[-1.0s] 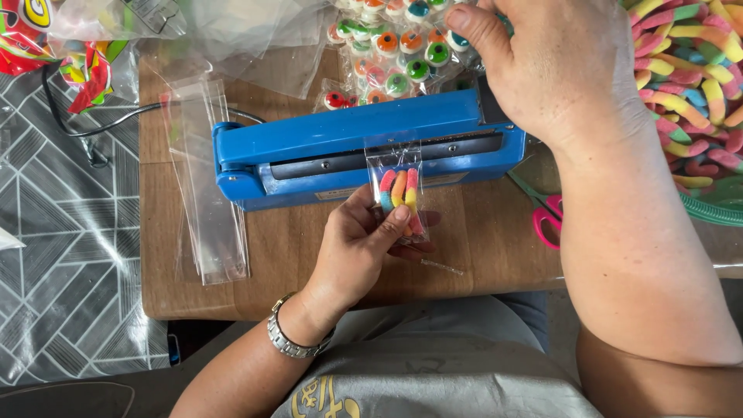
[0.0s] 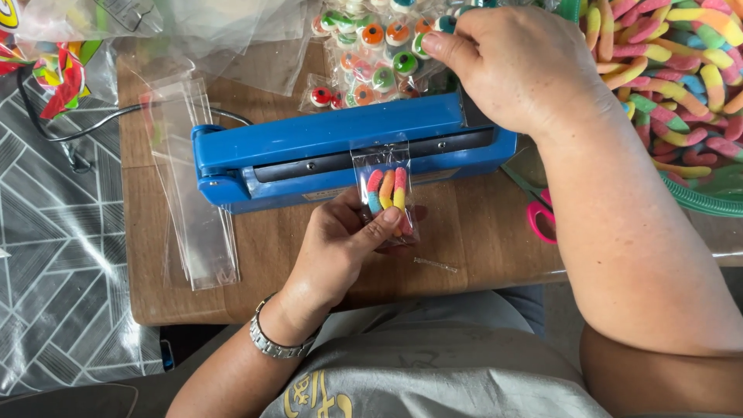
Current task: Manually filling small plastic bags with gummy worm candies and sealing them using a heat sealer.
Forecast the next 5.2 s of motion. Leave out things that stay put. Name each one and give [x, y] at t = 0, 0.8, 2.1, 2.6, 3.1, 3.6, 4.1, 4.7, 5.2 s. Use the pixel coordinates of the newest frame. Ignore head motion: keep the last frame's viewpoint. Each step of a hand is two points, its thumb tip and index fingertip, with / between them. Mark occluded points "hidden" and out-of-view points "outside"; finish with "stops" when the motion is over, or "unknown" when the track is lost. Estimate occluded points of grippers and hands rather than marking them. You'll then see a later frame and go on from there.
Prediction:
blue heat sealer arm with black grip: [371, 123] [371, 124] hidden [403, 91] stops
clear plastic bag with gummy worms: [385, 188] [384, 185] [385, 182] [382, 183] [376, 188] [383, 183] [379, 190] [392, 169] [401, 197]
left hand: [396, 213]/[402, 209] [394, 211]/[406, 202] [396, 209]/[404, 203] [395, 212]/[401, 196] [392, 222]/[397, 199] [387, 201]/[395, 179] [391, 217]/[393, 189] [404, 199]/[401, 160] [414, 237]/[412, 219]

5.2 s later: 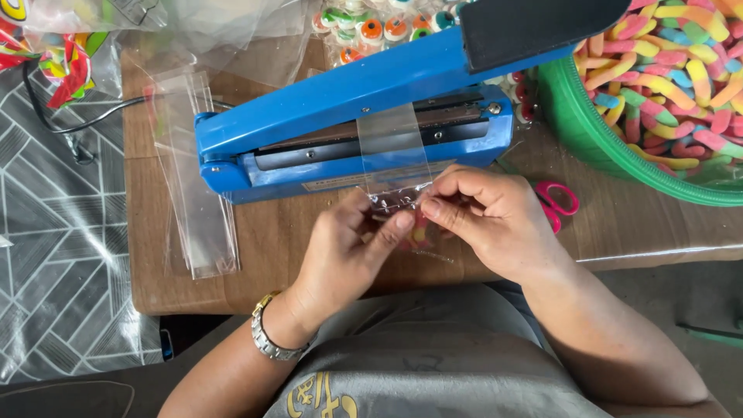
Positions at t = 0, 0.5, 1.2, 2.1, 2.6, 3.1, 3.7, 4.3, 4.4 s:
clear plastic bag with gummy worms: [398, 183] [410, 189] [444, 173] [430, 220] [431, 208] [482, 195] [463, 185] stops
left hand: [410, 222]/[409, 206] [395, 193]/[394, 194] [362, 183]/[368, 200] [440, 167]/[447, 167] [436, 167]/[444, 157] [481, 164]/[484, 154] [461, 154]/[457, 149] stops
right hand: [423, 205]/[420, 206] [433, 207]/[434, 215] [454, 191]/[446, 204] [457, 144]/[464, 143] [684, 77]/[705, 65] outside [684, 72]/[710, 46] outside outside

